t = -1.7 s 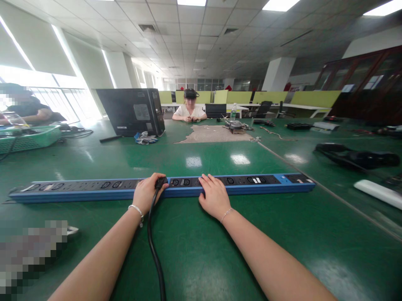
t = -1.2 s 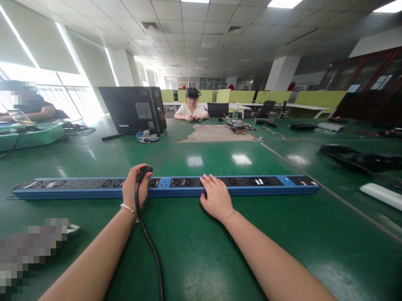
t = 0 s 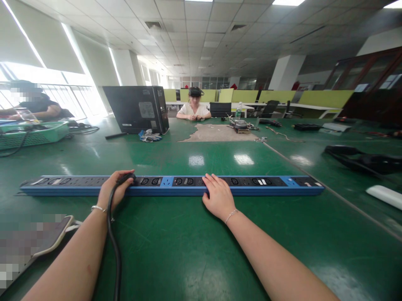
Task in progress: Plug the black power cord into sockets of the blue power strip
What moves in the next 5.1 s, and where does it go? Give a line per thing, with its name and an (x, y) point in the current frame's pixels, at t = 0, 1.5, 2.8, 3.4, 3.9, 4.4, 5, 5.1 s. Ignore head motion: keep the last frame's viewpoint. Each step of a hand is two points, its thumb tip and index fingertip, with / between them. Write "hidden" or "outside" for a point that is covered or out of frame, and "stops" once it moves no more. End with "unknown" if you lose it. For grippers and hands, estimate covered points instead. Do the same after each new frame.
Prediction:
black power cord with plug: (111, 230) (113, 233) (127, 231) (148, 231) stops
left hand: (132, 179)/(131, 171) (134, 183)/(132, 174) (149, 176)/(145, 168) (164, 180)/(164, 171) (166, 182)/(167, 174) stops

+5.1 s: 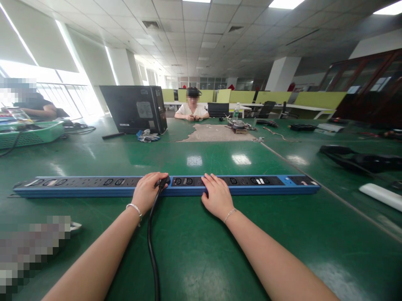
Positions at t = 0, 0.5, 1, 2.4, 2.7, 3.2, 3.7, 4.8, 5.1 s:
black power cord with plug: (150, 232) (150, 231) (149, 231) (156, 228) (180, 226) (185, 228) (191, 230) (199, 230) (196, 229)
left hand: (167, 183)/(167, 176) (167, 184)/(167, 177) (167, 183)/(166, 175) (177, 179)/(175, 171) (196, 177)/(194, 169) (199, 178)/(197, 170) (202, 181)/(202, 173) (200, 181)/(203, 176) (201, 181)/(200, 175)

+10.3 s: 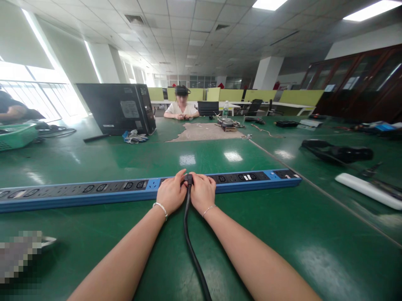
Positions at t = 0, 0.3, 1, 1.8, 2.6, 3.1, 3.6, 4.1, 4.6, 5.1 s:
black power cord with plug: (187, 234) (213, 230) (254, 226) (249, 232) (249, 236) (248, 236) (247, 232) (250, 237) stops
left hand: (184, 184)/(185, 171) (184, 185)/(186, 171) (186, 185)/(190, 180) stops
right hand: (189, 181)/(187, 176) (207, 164)/(207, 159) (234, 171)/(229, 168) (231, 174)/(228, 169) (231, 176)/(226, 171) (232, 179)/(228, 171) (232, 179)/(228, 171) (231, 177)/(232, 170) stops

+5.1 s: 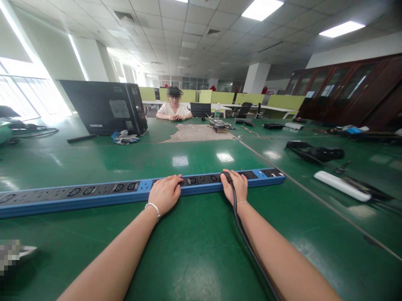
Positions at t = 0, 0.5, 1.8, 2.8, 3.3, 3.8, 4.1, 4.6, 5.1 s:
black power cord with plug: (241, 231) (255, 228) (275, 226) (275, 227) (275, 226) (275, 228) (274, 226) (274, 224) (295, 221)
right hand: (223, 175)/(223, 171) (238, 168)/(233, 167) (252, 169)/(251, 167) (251, 172)/(250, 169) (251, 173)/(250, 168) (251, 172)/(249, 169) (252, 172)/(249, 170) (253, 172)/(250, 169) (281, 165)/(277, 161)

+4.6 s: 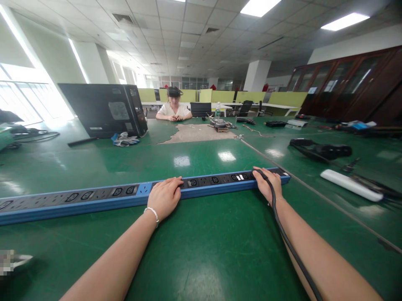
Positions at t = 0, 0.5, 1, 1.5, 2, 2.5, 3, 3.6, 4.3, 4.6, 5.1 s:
black power cord with plug: (280, 227) (302, 224) (295, 226) (294, 225) (294, 225) (294, 225) (293, 226) (290, 226) stops
right hand: (256, 172)/(252, 170) (285, 165)/(281, 161) (269, 167)/(266, 165) (266, 168)/(263, 165) unknown

